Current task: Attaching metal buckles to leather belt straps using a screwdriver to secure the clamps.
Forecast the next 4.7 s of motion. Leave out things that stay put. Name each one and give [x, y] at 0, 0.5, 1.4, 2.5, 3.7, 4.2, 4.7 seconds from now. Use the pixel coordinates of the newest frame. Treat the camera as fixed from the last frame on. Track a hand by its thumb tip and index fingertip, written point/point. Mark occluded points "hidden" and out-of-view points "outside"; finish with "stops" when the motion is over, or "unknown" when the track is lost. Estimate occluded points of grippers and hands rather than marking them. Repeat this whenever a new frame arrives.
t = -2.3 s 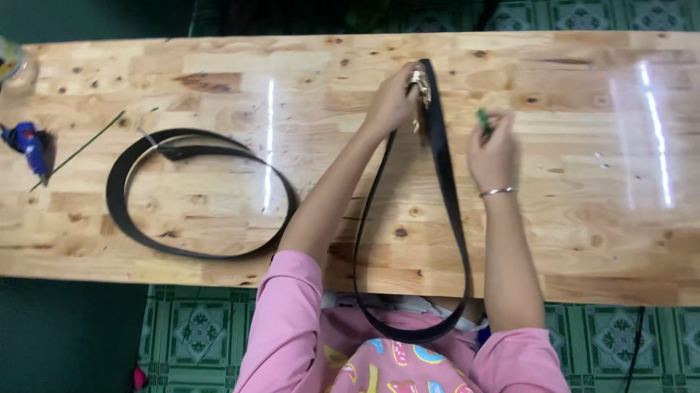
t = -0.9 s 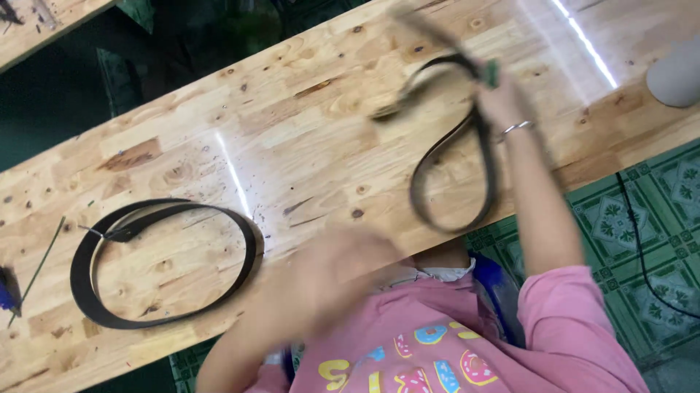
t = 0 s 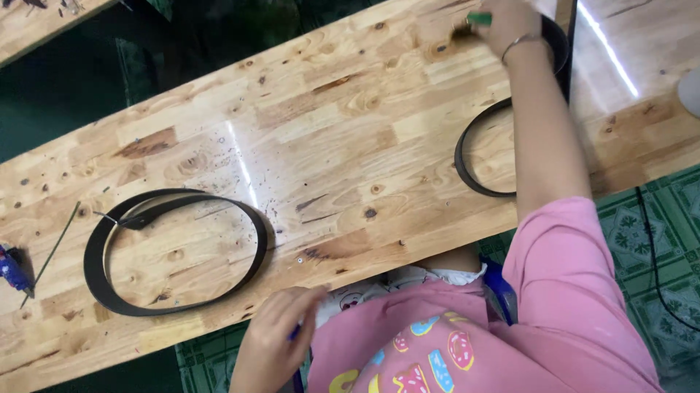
black belt with pin buckle: [219, 298] [222, 297] [229, 267] [238, 287] [287, 318] [297, 317] [304, 314]
green-handled screwdriver: [478, 19] outside [363, 120] [353, 143] [363, 148] [357, 149] [362, 140]
left hand: [314, 307]/[326, 292] [276, 218]/[234, 216] [342, 253]/[358, 242] [318, 140]/[311, 137] [344, 156]/[324, 134] [338, 142]/[320, 146] [340, 148]/[324, 127]
right hand: [472, 27]/[479, 19] [489, 8]/[491, 1] [350, 121]/[351, 119] [337, 145]/[341, 128] [346, 131]/[352, 132] [345, 132]/[349, 134] [354, 122]/[357, 124]

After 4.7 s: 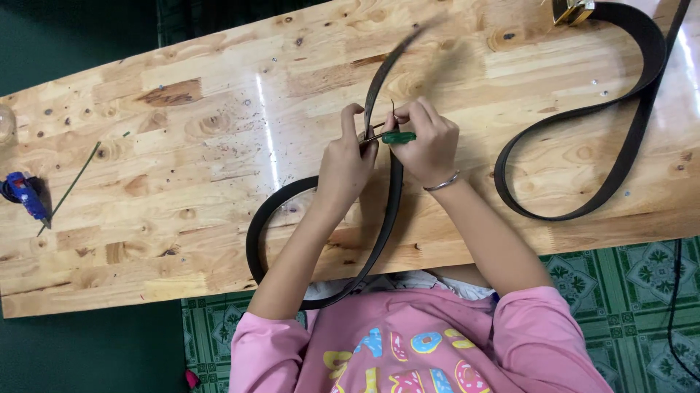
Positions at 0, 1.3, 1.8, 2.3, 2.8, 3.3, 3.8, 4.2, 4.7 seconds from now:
black belt with pin buckle: [306, 305] [308, 318] [313, 314] [257, 282] [271, 277] [246, 282] [172, 275] [171, 277] [171, 250]
green-handled screwdriver: [399, 138] [403, 126] [409, 123] [461, 92] [462, 94] [451, 97] [443, 100] [451, 84] [416, 87]
left hand: [374, 141]/[361, 115] [357, 140]/[371, 125] [330, 126]/[336, 90] [163, 151]/[167, 125] [183, 122]/[170, 103] [354, 237]/[378, 199] [271, 218]/[293, 184] [350, 137]/[345, 106] [378, 123]/[366, 101]
right hand: [395, 115]/[398, 119] [374, 152]/[367, 108] [364, 127]/[352, 112] [447, 67]/[434, 64] [455, 69]/[425, 65] [458, 72]/[435, 61] [409, 99]/[407, 106] [434, 79]/[433, 78] [425, 79]/[418, 80]

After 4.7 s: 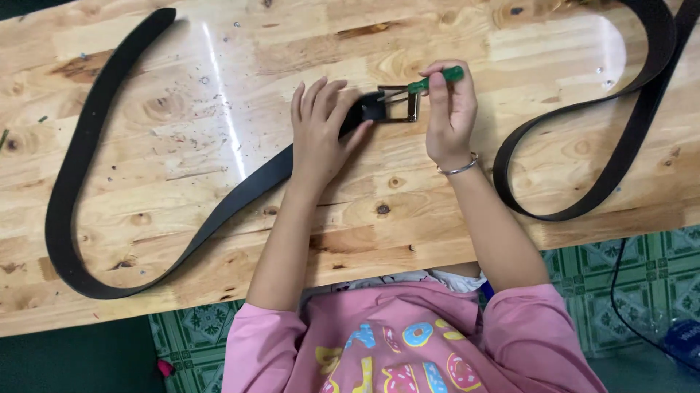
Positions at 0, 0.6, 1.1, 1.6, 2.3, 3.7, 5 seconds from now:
black belt with pin buckle: [126, 293] [125, 286] [123, 293] [117, 292] [115, 293] [113, 296] [112, 300]
green-handled screwdriver: [424, 83] [436, 86] [409, 104] [410, 110] [405, 99] [389, 115] [393, 120]
left hand: [371, 118]/[359, 93] [388, 128]/[373, 105] [380, 130]/[367, 109] [386, 146]/[375, 122] [386, 147]/[375, 124] [383, 150]/[376, 124] [382, 152]/[375, 126]
right hand: [437, 75]/[426, 74] [457, 73]/[440, 75] [413, 102]/[406, 94] [413, 105]/[408, 105] [399, 104]/[406, 76] [383, 114]/[381, 100] [399, 104]/[402, 94]

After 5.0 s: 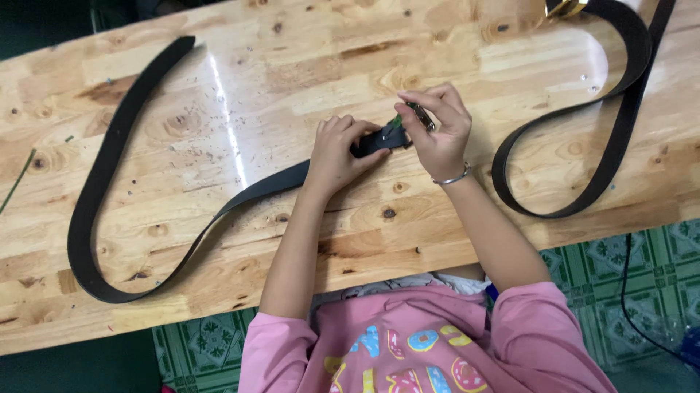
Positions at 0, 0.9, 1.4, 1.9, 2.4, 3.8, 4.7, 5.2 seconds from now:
right hand: [400, 105]/[403, 96] [393, 108]/[398, 100] [385, 118]/[389, 109] [388, 111]/[392, 99] [396, 100]/[390, 89] [403, 102]/[391, 85] [392, 107]/[396, 99] [390, 114]/[392, 104]

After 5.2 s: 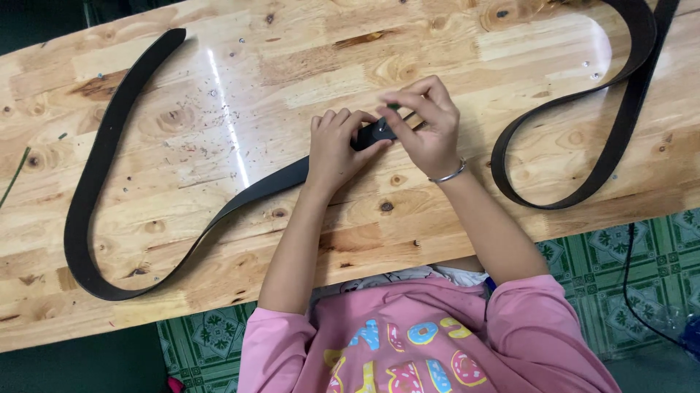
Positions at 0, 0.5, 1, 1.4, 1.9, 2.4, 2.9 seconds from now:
right hand: [383, 107]/[386, 97] [390, 99]/[390, 87] [390, 99]/[387, 91] [388, 101]/[386, 92] [405, 93]/[391, 89] [405, 97]/[391, 90] [393, 97]/[384, 87]

